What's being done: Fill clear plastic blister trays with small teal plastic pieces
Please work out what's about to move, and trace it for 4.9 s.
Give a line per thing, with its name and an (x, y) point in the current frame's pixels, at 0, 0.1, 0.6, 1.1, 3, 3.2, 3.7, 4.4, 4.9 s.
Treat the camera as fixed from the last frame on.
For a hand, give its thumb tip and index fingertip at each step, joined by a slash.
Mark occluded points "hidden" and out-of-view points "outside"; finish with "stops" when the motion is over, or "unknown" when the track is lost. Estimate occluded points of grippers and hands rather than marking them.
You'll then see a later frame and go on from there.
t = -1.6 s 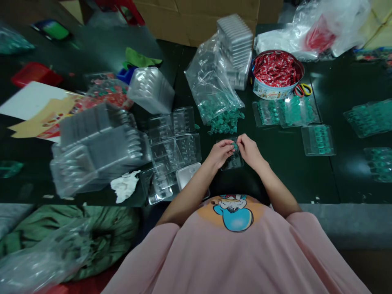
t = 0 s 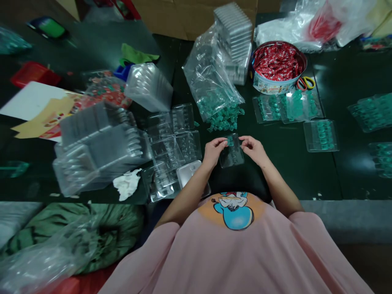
small teal plastic piece: hidden hidden hidden hidden hidden (237, 126) (230, 132) (231, 141) (228, 140)
left hand: (228, 142)/(227, 140) (230, 144)/(229, 142) (237, 151)/(235, 148) (236, 152)/(236, 146) unknown
right hand: (242, 148)/(238, 140) (245, 147)/(242, 141) (247, 149)/(245, 144) (247, 149)/(246, 144) (237, 129)/(235, 127) (235, 129)/(234, 126) (232, 135)/(234, 132) (234, 142)/(231, 138) (228, 142)/(228, 141)

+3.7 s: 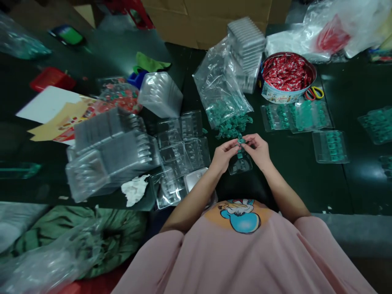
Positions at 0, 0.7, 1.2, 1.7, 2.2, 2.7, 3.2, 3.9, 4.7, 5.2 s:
small teal plastic piece: (240, 140) (241, 150) (238, 149) (255, 139) stops
small teal plastic piece: hidden hidden hidden (230, 149) (236, 148) (237, 147) (230, 152) (232, 144) (244, 175) (244, 166)
left hand: (240, 147)/(238, 141) (241, 151)/(237, 151) (237, 151)/(234, 145) (228, 141)/(228, 137) (234, 143)/(232, 138) (236, 149)/(236, 143) (180, 116)/(178, 113) (131, 89)/(139, 101) (245, 176)/(242, 174) (245, 169)/(241, 165)
right hand: (243, 144)/(244, 141) (246, 152)/(241, 148) (240, 152)/(239, 151) (255, 140)/(252, 137) (236, 151)/(234, 147) (240, 149)/(237, 146) (230, 156)/(230, 155) (233, 145)/(233, 143) (244, 178)/(247, 175) (245, 167)/(250, 167)

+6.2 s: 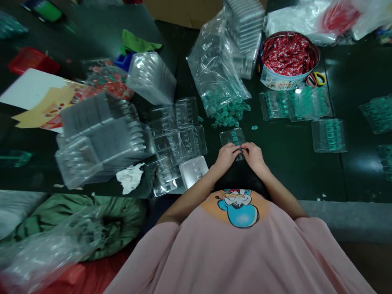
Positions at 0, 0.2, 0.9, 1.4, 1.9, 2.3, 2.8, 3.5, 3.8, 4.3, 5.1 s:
small teal plastic piece: (255, 127) (255, 127) (253, 128) (254, 134) (244, 144) (243, 146) (241, 151) (239, 152) (240, 150) (241, 150) (244, 146)
right hand: (244, 149)/(240, 149) (243, 150)/(239, 149) (255, 131)/(249, 126) (253, 136)/(252, 132) (246, 143)/(244, 140) (244, 145)/(241, 142) (242, 151)/(242, 151) (241, 152)/(243, 154) (243, 150)/(245, 153) (242, 151)/(244, 154) (245, 146)/(250, 148)

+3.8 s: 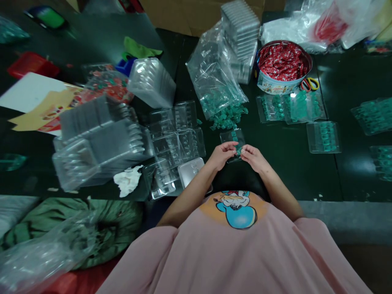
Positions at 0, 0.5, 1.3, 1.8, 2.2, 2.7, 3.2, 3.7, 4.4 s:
clear plastic blister tray: (233, 145) (233, 145) (233, 145) (234, 145) (234, 144) (260, 150) (311, 137) (304, 139) (304, 139)
clear plastic blister tray: (192, 145) (192, 145) (192, 145) (192, 145) (192, 145) (192, 145) (192, 145) (192, 145) (213, 149)
left hand: (239, 153)/(238, 145) (240, 156)/(239, 149) (241, 151)/(241, 146) (241, 157)/(244, 155) (241, 158)/(243, 157) (255, 170)/(260, 163) (216, 159)/(219, 154) (196, 162)/(199, 163) (195, 158)/(198, 156)
right hand: (241, 151)/(243, 154) (240, 152)/(242, 155) (243, 148)/(248, 149) (250, 153)/(253, 154) (247, 149)/(244, 144) (277, 151)/(272, 147) (327, 142)/(326, 138) (227, 162)/(223, 161) (233, 154)/(229, 155)

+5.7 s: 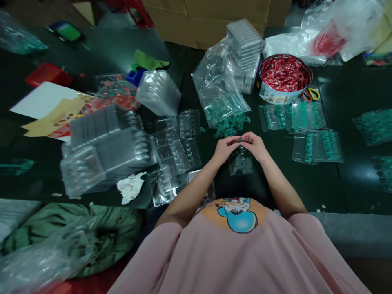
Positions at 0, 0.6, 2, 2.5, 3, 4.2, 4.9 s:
small teal plastic piece: hidden hidden hidden hidden (240, 125) (242, 145) (245, 149)
left hand: (240, 144)/(240, 137) (237, 142)/(236, 137) (241, 144)/(244, 143) (242, 147)/(244, 145) (242, 147)/(242, 140) (242, 150)/(239, 146) (243, 151)/(246, 146)
right hand: (240, 144)/(241, 139) (240, 143)/(241, 141) (247, 145)/(243, 144) (247, 145)/(244, 144) (241, 129)/(237, 124) (243, 147)/(245, 145) (247, 150)/(248, 149)

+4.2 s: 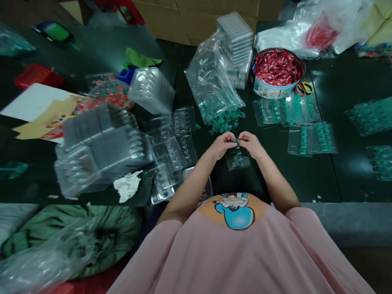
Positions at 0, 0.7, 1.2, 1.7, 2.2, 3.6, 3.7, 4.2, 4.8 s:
small teal plastic piece: hidden hidden hidden hidden (236, 124) (242, 143) (241, 141) (239, 152) hidden
left hand: (237, 145)/(234, 141) (239, 146)/(241, 142) (239, 148)/(242, 144) (239, 149)/(241, 146) (235, 149)/(240, 146) (242, 146)/(244, 139) (240, 144)/(241, 136) (241, 154)/(243, 151) (236, 149)/(239, 148)
right hand: (238, 142)/(240, 140) (242, 145)/(244, 144) (244, 148)/(245, 147) (243, 132)/(239, 129) (236, 128)/(235, 124) (243, 144)/(243, 145) (244, 143)/(245, 144) (251, 142)/(253, 143) (238, 128)/(237, 124)

